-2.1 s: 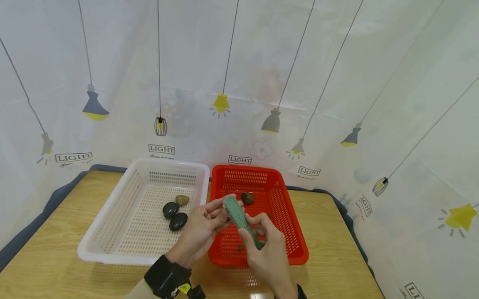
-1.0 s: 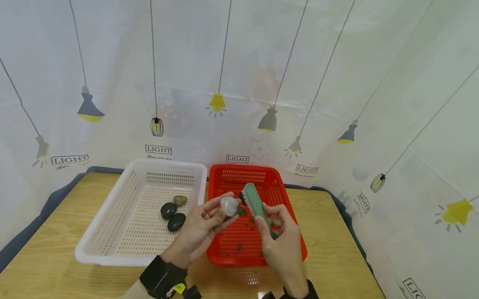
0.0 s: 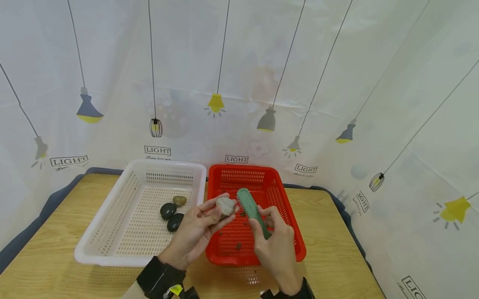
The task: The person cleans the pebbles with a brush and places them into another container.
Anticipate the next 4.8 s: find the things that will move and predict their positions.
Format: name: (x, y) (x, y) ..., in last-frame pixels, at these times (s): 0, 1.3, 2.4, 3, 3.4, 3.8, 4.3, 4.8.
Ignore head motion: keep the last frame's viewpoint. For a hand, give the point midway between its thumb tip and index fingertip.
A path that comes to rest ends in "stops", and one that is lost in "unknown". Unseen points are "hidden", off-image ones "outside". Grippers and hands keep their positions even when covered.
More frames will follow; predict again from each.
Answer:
green scrub brush: (251, 210) (252, 211) (240, 219) (242, 217) (245, 214) (241, 217) (239, 218) (236, 218)
right hand: (253, 214) (252, 212) (245, 222) (244, 219) (247, 218) (243, 221) stops

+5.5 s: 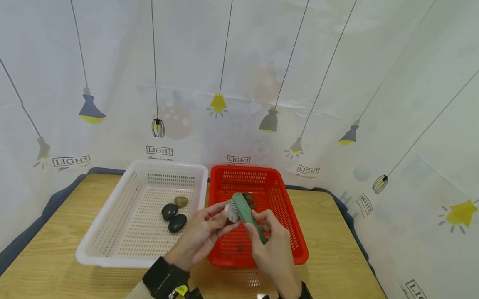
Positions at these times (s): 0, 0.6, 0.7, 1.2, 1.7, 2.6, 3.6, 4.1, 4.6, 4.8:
green scrub brush: (248, 215) (251, 216) (247, 218) (241, 218) (241, 220) (246, 218) (249, 217) (256, 210) (272, 203) (270, 203)
pale grey pebble: (231, 210) (230, 208) (228, 207) (225, 206) (225, 207) (227, 208) (235, 213) (238, 220) (234, 219) (233, 215)
left hand: (231, 203) (231, 201) (231, 200) (230, 201) (230, 202) (230, 202) (235, 207) (241, 210) (236, 207) (235, 205)
right hand: (247, 218) (249, 219) (248, 221) (244, 222) (243, 222) (246, 220) (249, 221) (257, 214) (272, 206) (271, 207)

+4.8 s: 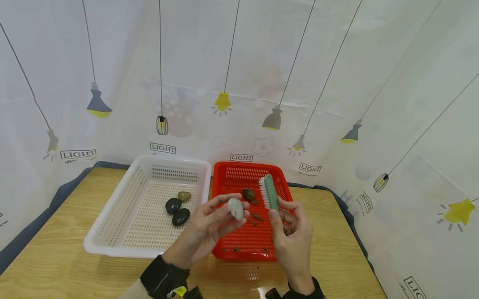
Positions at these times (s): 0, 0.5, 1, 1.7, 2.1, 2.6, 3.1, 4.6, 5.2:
green scrub brush: (272, 199) (269, 199) (271, 198) (274, 198) (276, 197) (277, 196) (280, 196) (308, 191) (307, 190)
pale grey pebble: (236, 208) (234, 207) (217, 202) (183, 180) (166, 182) hidden hidden (159, 209) (159, 209)
left hand: (237, 199) (234, 198) (217, 193) (190, 178) (177, 182) (167, 193) (169, 199) (262, 189) (257, 193)
right hand: (272, 202) (270, 202) (272, 201) (274, 201) (277, 200) (278, 200) (281, 199) (306, 193) (305, 193)

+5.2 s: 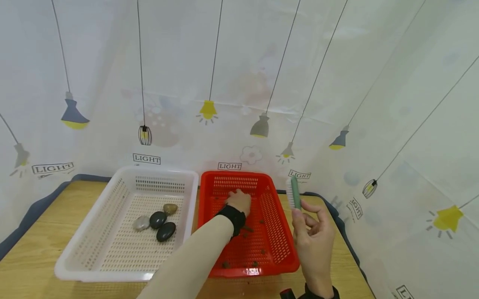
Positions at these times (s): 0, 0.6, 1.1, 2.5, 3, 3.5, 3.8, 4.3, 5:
green scrub brush: (296, 199) (292, 200) (287, 201) (243, 217) (236, 223) (239, 221) (237, 223) (234, 224) (239, 222)
dark muddy pebble: hidden hidden (247, 206) (223, 217) (221, 223) (225, 219) stops
left hand: (247, 202) (246, 201) (244, 207) (228, 206) (221, 210) stops
right hand: (294, 202) (290, 202) (286, 203) (243, 219) (235, 226) stops

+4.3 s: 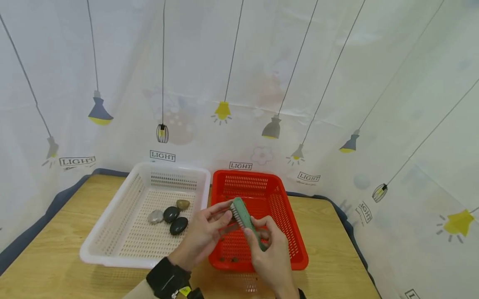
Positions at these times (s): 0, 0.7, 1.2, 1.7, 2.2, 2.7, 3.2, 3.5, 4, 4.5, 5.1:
green scrub brush: (245, 220) (250, 218) (250, 217) (250, 219) (251, 218) (252, 217) (256, 213) (259, 213) (256, 214) (249, 220) (250, 219)
right hand: (248, 222) (249, 221) (248, 222) (248, 223) (249, 223) (250, 222) (256, 216) (258, 215) (255, 217) (249, 222) (249, 223)

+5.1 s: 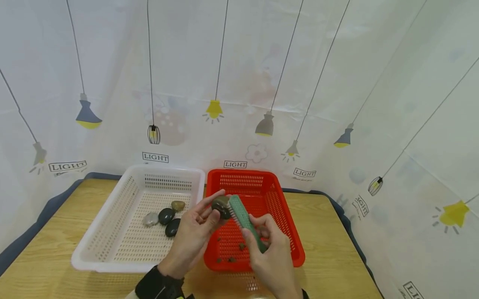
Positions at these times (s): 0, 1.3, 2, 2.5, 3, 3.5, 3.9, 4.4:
dark muddy pebble: (222, 208) (225, 214) (226, 212) (229, 217) (231, 216) (228, 218) (231, 223) (230, 222)
left hand: (225, 198) (227, 202) (226, 203) (228, 206) stops

